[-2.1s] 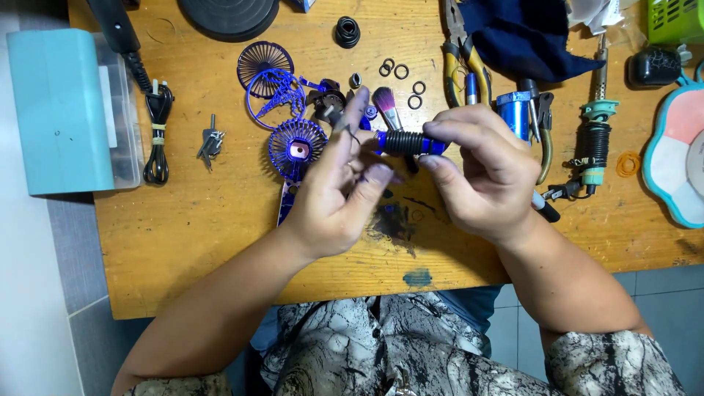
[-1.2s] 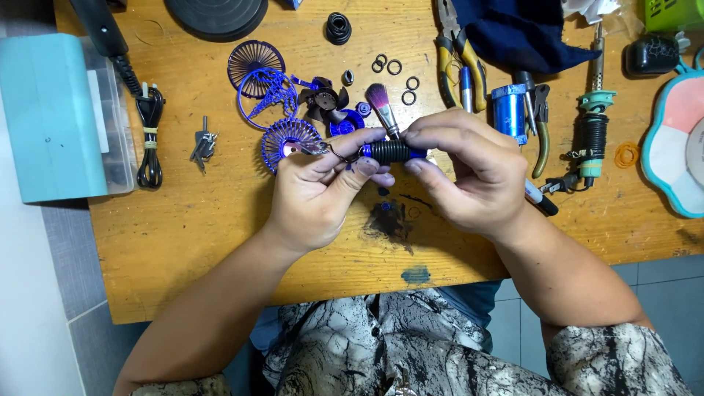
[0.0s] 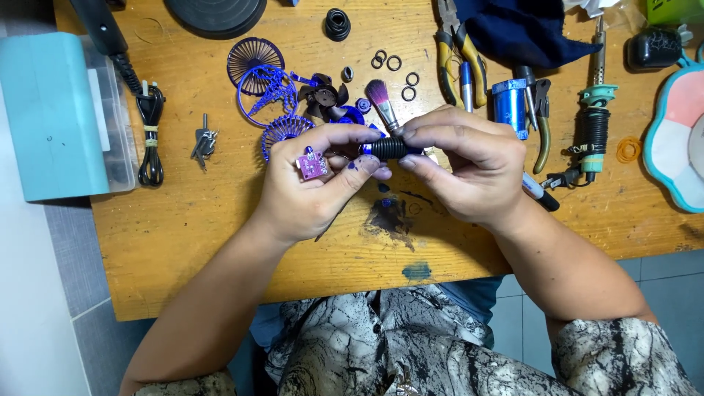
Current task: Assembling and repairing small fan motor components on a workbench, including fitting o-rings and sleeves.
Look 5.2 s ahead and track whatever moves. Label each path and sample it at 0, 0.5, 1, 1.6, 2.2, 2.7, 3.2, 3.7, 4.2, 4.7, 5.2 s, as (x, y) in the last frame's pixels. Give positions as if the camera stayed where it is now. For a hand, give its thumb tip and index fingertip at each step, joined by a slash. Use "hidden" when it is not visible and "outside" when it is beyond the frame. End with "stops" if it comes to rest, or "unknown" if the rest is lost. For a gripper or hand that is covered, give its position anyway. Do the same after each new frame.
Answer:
blue shaft with black ribbed rings and wired circuit board: (389, 148) (373, 161) (362, 163) (343, 132) (346, 125) (370, 134) (382, 139) (398, 160) (384, 140) (393, 157) (397, 171)
black rubber o-ring: (412, 79) (412, 79) (412, 79) (412, 79) (409, 79) (405, 123) hidden hidden hidden (435, 88) (435, 88)
left hand: (375, 163)/(376, 137) (393, 180)/(395, 134) (391, 172)/(387, 144) (369, 141)/(363, 113) (348, 136)/(362, 106) (357, 140)/(377, 121) (368, 151)/(390, 120) (396, 190)/(390, 142) (393, 175)/(379, 123) (388, 188)/(381, 144) (391, 196)/(387, 156)
right hand: (402, 159)/(407, 139) (397, 168)/(395, 149) (396, 162)/(396, 150) (469, 74)/(473, 42) (405, 77)/(405, 67) (416, 124)/(415, 109) (409, 136)/(400, 113) (408, 136)/(395, 128) (417, 101)/(418, 94) (400, 185)/(407, 140) (403, 203)/(413, 150)

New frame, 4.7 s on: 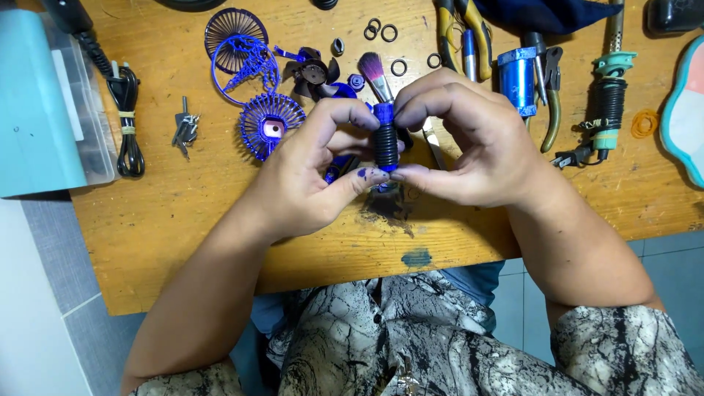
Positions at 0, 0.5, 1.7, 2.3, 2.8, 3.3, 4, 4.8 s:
blue shaft with black ribbed rings and wired circuit board: (386, 141) (391, 157) (390, 168) (390, 162) (390, 154) (391, 153) (387, 152) (386, 145)
left hand: (382, 176)/(372, 126) (385, 185)/(379, 141) (381, 187)/(381, 155) (377, 178)/(379, 152) (384, 182)/(381, 133) (382, 178)/(381, 135) (375, 185)/(374, 135) (369, 173)/(372, 125)
right hand: (395, 172)/(402, 122) (399, 191)/(409, 133) (394, 200)/(405, 154) (392, 190)/(405, 152) (399, 187)/(407, 139) (394, 187)/(412, 137) (404, 190)/(409, 134) (396, 172)/(405, 129)

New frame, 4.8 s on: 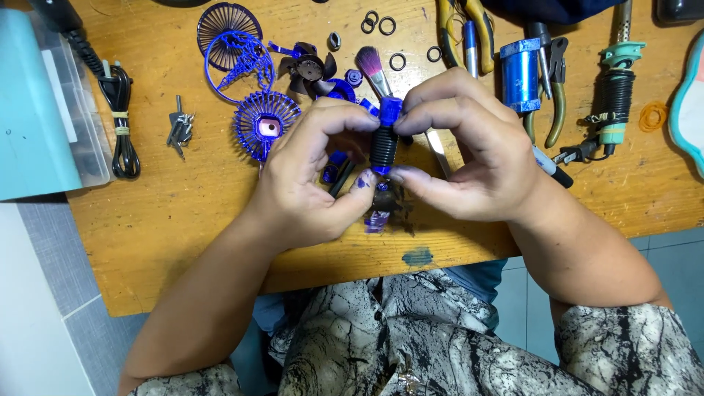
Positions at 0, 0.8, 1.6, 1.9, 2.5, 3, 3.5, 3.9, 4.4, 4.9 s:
blue shaft with black ribbed rings and wired circuit board: (384, 142) (386, 159) (391, 166) (391, 165) (391, 164) (383, 147) (349, 112) (360, 124) (373, 133) (361, 138)
black rubber o-ring: (433, 54) (433, 54) (433, 54) (433, 54) (433, 54) (433, 54) (433, 51) (417, 68) (397, 127) (389, 132)
left hand: (367, 171)/(370, 121) (382, 185)/(369, 142) (385, 192)/(376, 151) (377, 183)/(375, 153) (376, 180)/(377, 152) (367, 167)/(372, 131) (353, 129)/(352, 88) (361, 141)/(373, 108) (377, 148)/(391, 107) (375, 138)/(387, 104)
right hand: (394, 170)/(404, 125) (396, 186)/(404, 140) (397, 192)/(406, 150) (391, 192)/(402, 149) (391, 188)/(403, 151) (388, 173)/(400, 137) (430, 47)/(430, 26) (430, 63)/(424, 60) (404, 133)/(401, 121) (392, 132)/(392, 130)

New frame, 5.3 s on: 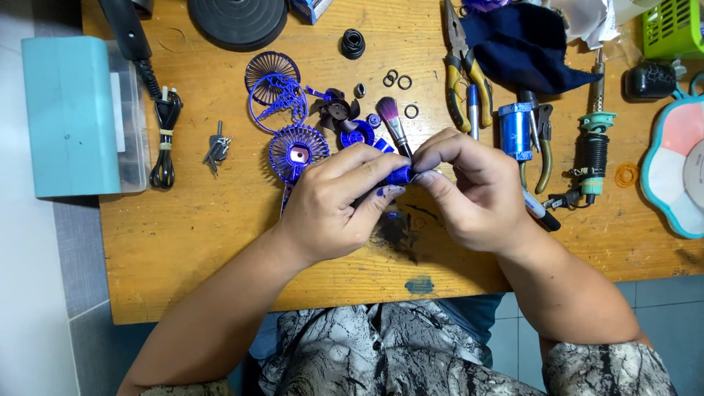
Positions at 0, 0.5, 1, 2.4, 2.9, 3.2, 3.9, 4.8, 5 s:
blue shaft with black ribbed rings and wired circuit board: (385, 180) (392, 187) (389, 181) (380, 183) (391, 175) (397, 176) (389, 175) (359, 138) (361, 132)
left hand: (399, 180)/(413, 159) (390, 188)/(409, 171) (396, 187)/(410, 164) (389, 199)/(384, 170) (397, 195)/(394, 163) (395, 188)/(395, 161) (394, 189)/(389, 170) (357, 137)/(369, 130) (358, 135)/(371, 136)
right hand: (419, 170)/(420, 172) (415, 169)/(414, 171) (416, 159)/(413, 162) (431, 180)/(425, 146) (416, 183)/(416, 159) (415, 183)/(410, 162) (408, 184)/(409, 137) (410, 76)/(409, 59) (397, 88)/(406, 81)

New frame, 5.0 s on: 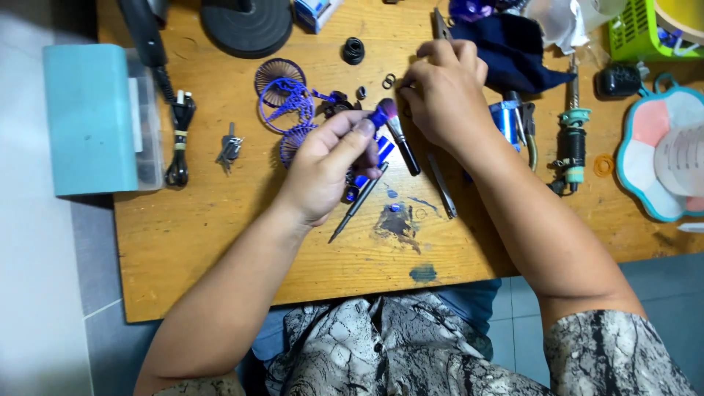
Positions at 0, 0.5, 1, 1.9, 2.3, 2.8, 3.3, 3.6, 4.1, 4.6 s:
blue shaft with black ribbed rings and wired circuit board: (372, 125) (372, 123) (370, 122) (386, 144) (383, 144) (384, 151) (388, 146) (396, 148) (389, 152) (392, 152)
black rubber o-ring: (414, 82) (414, 82) (414, 82) (414, 82) (414, 82) (408, 91) (435, 96) (419, 131) (413, 141) (415, 138)
small black rubber o-ring: (391, 78) (391, 78) (403, 87) (433, 108) (415, 125) stops
left hand: (370, 128)/(380, 129) (368, 124)/(378, 121) (364, 122)/(376, 123) (386, 152)/(387, 135) (385, 148)/(388, 135) (378, 143)/(391, 127) (386, 149)/(390, 140) (397, 161)/(401, 142) (408, 167)/(405, 139) (398, 161)/(405, 144)
right hand: (398, 89)/(406, 83) (410, 87)/(402, 93) (381, 85)/(379, 84) (437, 104)/(437, 88) (418, 127)/(415, 118) (398, 97)/(402, 80) (428, 101)/(431, 96) (413, 148)/(411, 141) (411, 154)/(415, 145) (418, 149)/(414, 148)

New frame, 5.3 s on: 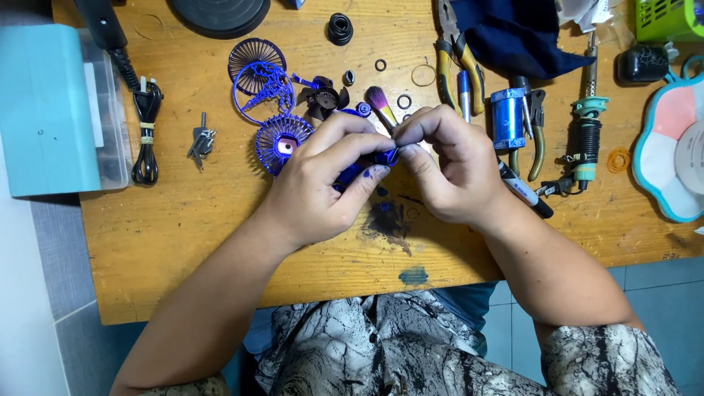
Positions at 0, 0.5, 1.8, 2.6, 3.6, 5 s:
blue shaft with black ribbed rings and wired circuit board: (378, 157) (370, 152) (381, 173) (380, 150) (374, 143) (361, 148)
black rubber o-ring: (396, 147) (386, 148) (394, 164) hidden hidden hidden
black rubber o-ring: (404, 101) (404, 101) (404, 101) (404, 101) (408, 93) (393, 145)
left hand: (379, 170)/(390, 144) (370, 165)/(373, 146) (376, 186)/(386, 157) (378, 161)/(381, 135) (361, 149)/(378, 117) (378, 157)/(380, 131)
right hand: (407, 144)/(403, 142) (397, 144)/(393, 141) (397, 160)/(395, 160) (398, 158)/(396, 133) (413, 93)/(415, 89) (400, 146)/(399, 144)

